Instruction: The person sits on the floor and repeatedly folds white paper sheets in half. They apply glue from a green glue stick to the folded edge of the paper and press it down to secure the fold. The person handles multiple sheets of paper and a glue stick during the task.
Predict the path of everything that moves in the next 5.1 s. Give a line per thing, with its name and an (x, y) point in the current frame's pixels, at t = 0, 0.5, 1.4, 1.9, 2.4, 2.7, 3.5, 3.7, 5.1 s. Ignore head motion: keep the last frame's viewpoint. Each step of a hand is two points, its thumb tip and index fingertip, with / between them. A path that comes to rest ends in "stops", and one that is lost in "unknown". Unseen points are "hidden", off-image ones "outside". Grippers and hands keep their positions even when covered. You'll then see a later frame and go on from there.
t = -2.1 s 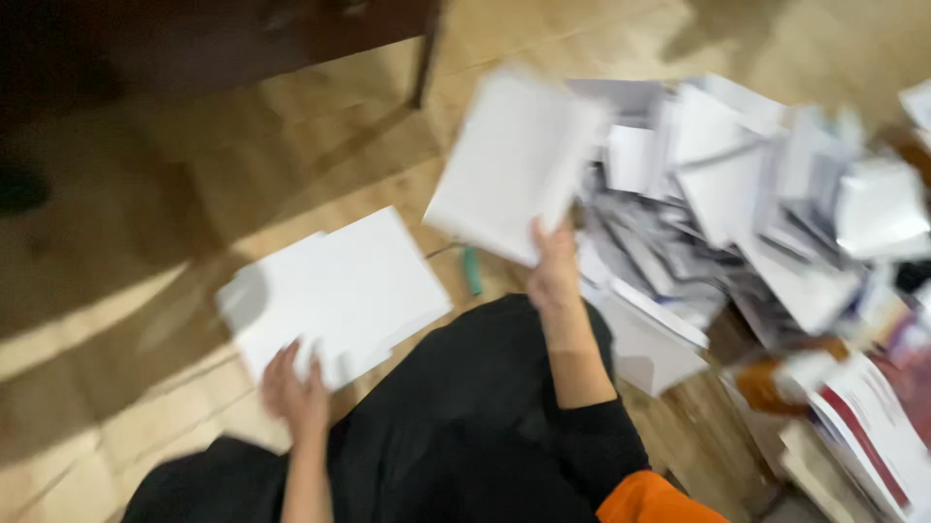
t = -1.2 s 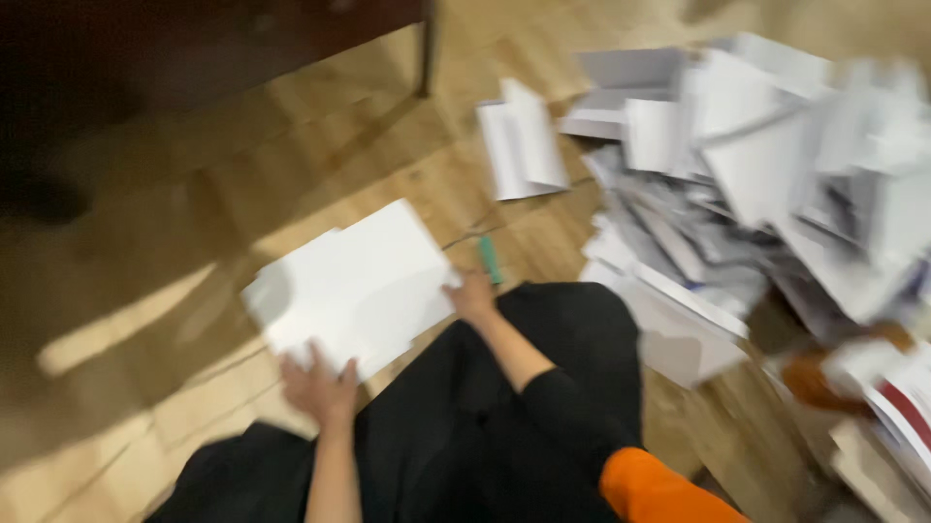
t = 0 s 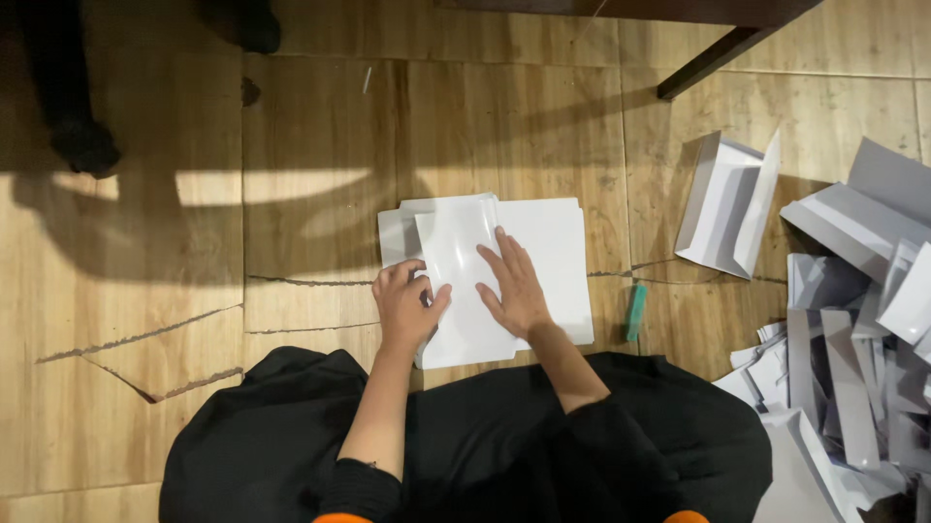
green glue stick: (636, 312) (636, 312) (636, 312) (636, 312) (636, 312) (636, 312) (636, 312) (636, 312) (504, 336)
left hand: (449, 289)/(427, 303) (447, 287)/(426, 302) (447, 289)/(427, 304) (445, 287)/(426, 300) (443, 287)/(426, 297) (445, 290)/(426, 278) (444, 289)/(446, 266) stops
right hand: (478, 284)/(479, 247) (478, 267)/(491, 230) (482, 256)/(495, 224) (499, 336)/(490, 282) (494, 329)/(491, 281) (490, 304)/(498, 266) (501, 306)/(502, 275) (505, 362)/(501, 332) (497, 346)/(508, 338)

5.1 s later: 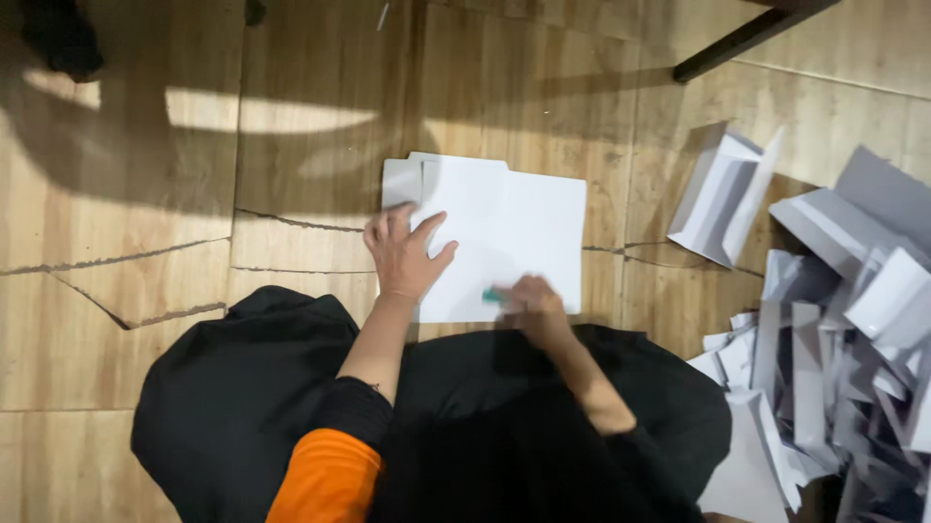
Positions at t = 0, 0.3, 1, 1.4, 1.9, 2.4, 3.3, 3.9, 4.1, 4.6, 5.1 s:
green glue stick: (496, 296) (620, 279) (597, 278) (597, 278) (597, 278) (597, 278) (597, 278) (597, 278) (597, 278) (549, 256) (502, 234)
left hand: (452, 245)/(441, 215) (504, 268)/(479, 220) (431, 251)/(453, 242) (487, 267)/(482, 227) (484, 265)/(494, 228) (475, 258)/(490, 228) (496, 270)/(490, 231) (493, 271)/(489, 231) (494, 272)/(488, 232) (488, 268)/(488, 232) (484, 263)/(486, 231)
right hand: (488, 305)/(499, 298) (605, 280)/(616, 273) (531, 244)/(538, 233) (514, 271)/(525, 246) (506, 244)/(501, 234) (484, 238)/(495, 208) (488, 311)/(495, 253) (493, 259)/(565, 204) (500, 215)/(570, 162) (560, 263)/(620, 236) (503, 243)/(501, 223)

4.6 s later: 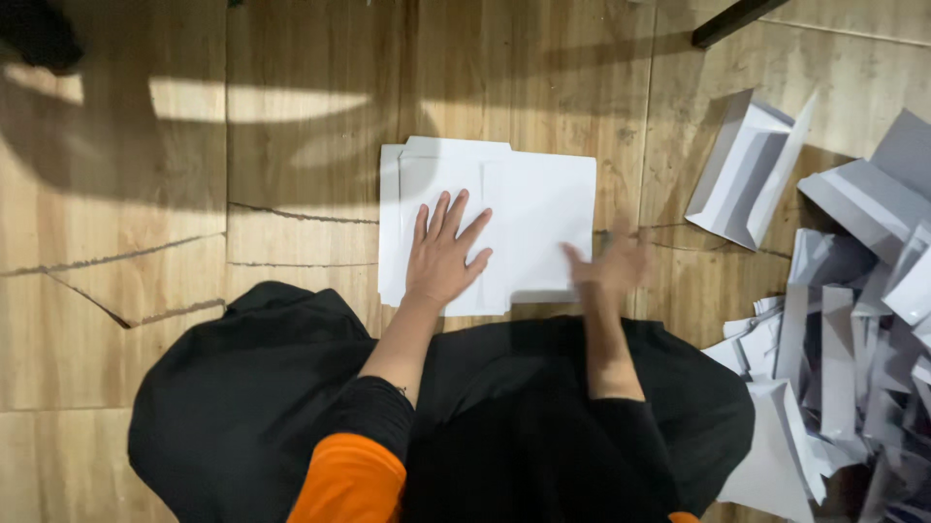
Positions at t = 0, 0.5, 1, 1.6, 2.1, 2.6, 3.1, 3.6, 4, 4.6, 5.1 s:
green glue stick: (555, 236) (505, 215) (510, 307) (633, 274) stops
white paper sheet: (454, 227) (454, 227) (455, 224) (493, 233) (478, 208) (484, 208) (482, 204) (481, 203) (478, 202) (518, 197) (489, 191)
left hand: (490, 251)/(490, 213) (486, 246)/(487, 212) (479, 244)/(487, 211) (480, 262)/(507, 250) (484, 280)/(500, 260) (473, 289)/(471, 281) (470, 284)/(466, 283) (471, 289)/(464, 289) (471, 288)/(448, 252) (472, 241)/(469, 220) (523, 306)/(528, 263)
right hand: (567, 244)/(632, 213) (506, 224)/(504, 203) (511, 311)/(511, 303) (569, 265)/(602, 215) (512, 274)/(510, 274) (504, 278)/(505, 289) (502, 277)/(508, 276) (520, 271)/(537, 259) (491, 284)/(548, 218) (547, 263)/(594, 205) (551, 230)/(558, 215)

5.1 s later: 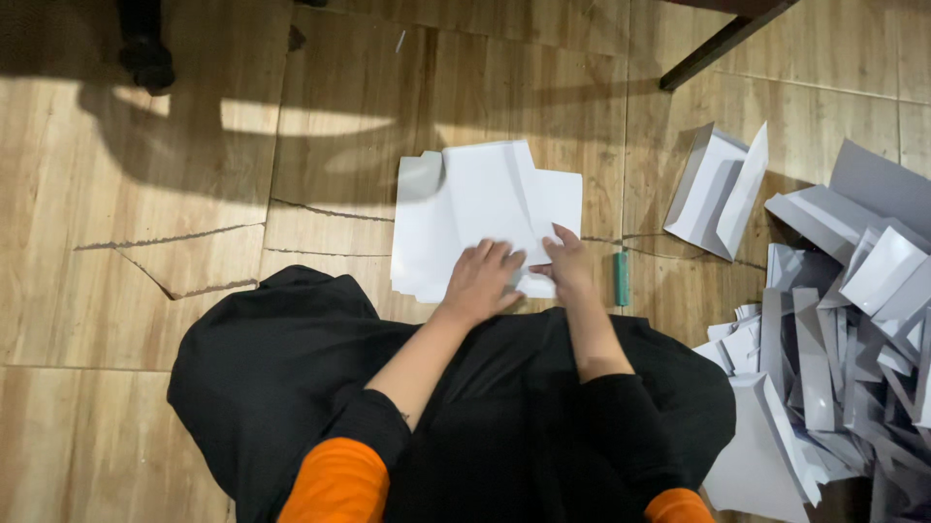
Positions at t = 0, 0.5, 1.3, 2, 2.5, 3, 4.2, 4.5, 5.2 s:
white paper sheet: (492, 206) (487, 208) (493, 210) (724, 213) outside hidden hidden hidden hidden
white paper sheet: (425, 232) (425, 232) (425, 232) (425, 232) (425, 232) (460, 223) (465, 261) stops
left hand: (519, 295)/(523, 257) (485, 274)/(487, 274) (476, 264)/(447, 223) (512, 262)/(503, 219) (441, 266)/(398, 241) (431, 269)/(391, 234) (449, 224)/(430, 236) stops
right hand: (545, 238)/(552, 227) (521, 271)/(524, 265) (501, 262)/(540, 239) (741, 276)/(750, 265) (591, 273)/(609, 260) (561, 262)/(573, 258) (474, 222)/(491, 186) (481, 213)/(497, 183) (486, 207)/(499, 180)

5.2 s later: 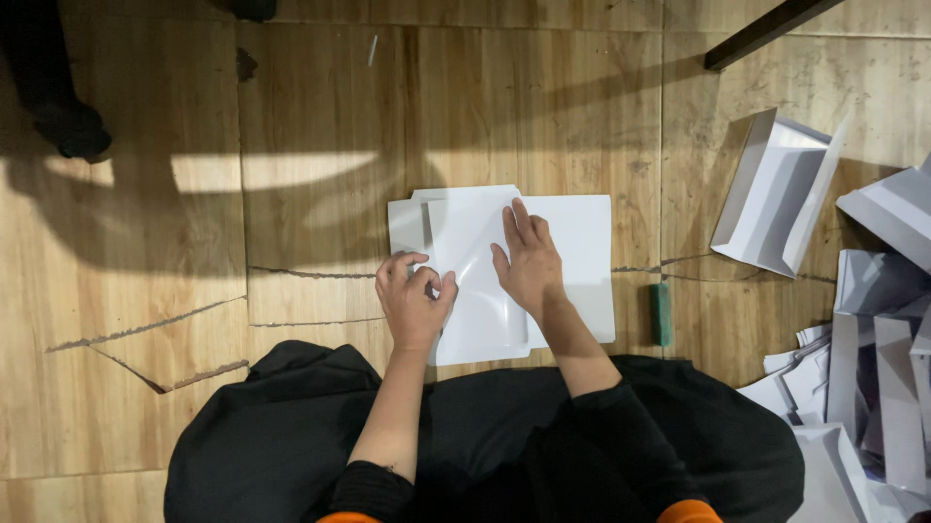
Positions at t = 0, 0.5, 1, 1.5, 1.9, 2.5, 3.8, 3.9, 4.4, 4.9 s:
green glue stick: (660, 314) (660, 314) (660, 314) (660, 314) (660, 314) (660, 314) (517, 202) (515, 183) (538, 352) (663, 316)
white paper sheet: (476, 275) (480, 272) (479, 255) (474, 252) (481, 257) (486, 256) (492, 260) (491, 260) (481, 253) (483, 183)
left hand: (450, 275)/(433, 295) (450, 275)/(432, 294) (450, 274)/(432, 292) (454, 276)/(433, 290) (457, 279)/(433, 291) (456, 278)/(433, 290) (451, 279)/(429, 247) (451, 279)/(428, 247) (467, 287)/(455, 250) (483, 294)/(485, 251)
right hand: (495, 247)/(507, 212) (495, 245)/(509, 206) (520, 338)/(513, 287) (516, 334)/(512, 286) (505, 267)/(510, 231) (516, 286)/(516, 252) (522, 208)/(520, 190) (522, 189)/(520, 169) (533, 358)/(532, 342) (644, 299)/(664, 282)

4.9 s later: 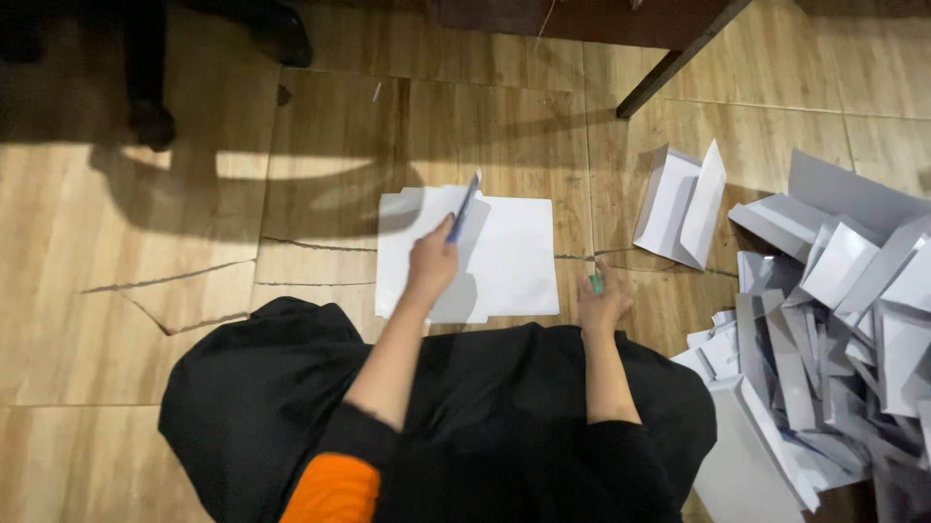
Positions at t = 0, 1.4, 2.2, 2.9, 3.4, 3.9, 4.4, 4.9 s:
white paper sheet: (463, 214) (440, 250) stops
left hand: (450, 248)/(453, 218) (464, 256)/(467, 227) (458, 257)/(468, 232) (475, 260)/(470, 230) stops
right hand: (584, 276)/(599, 263) (477, 266)/(477, 245) (474, 237)/(471, 216) (476, 298)/(489, 244) (478, 307)/(497, 245) (482, 306)/(509, 246) (480, 277)/(534, 219) (478, 208)/(537, 163)

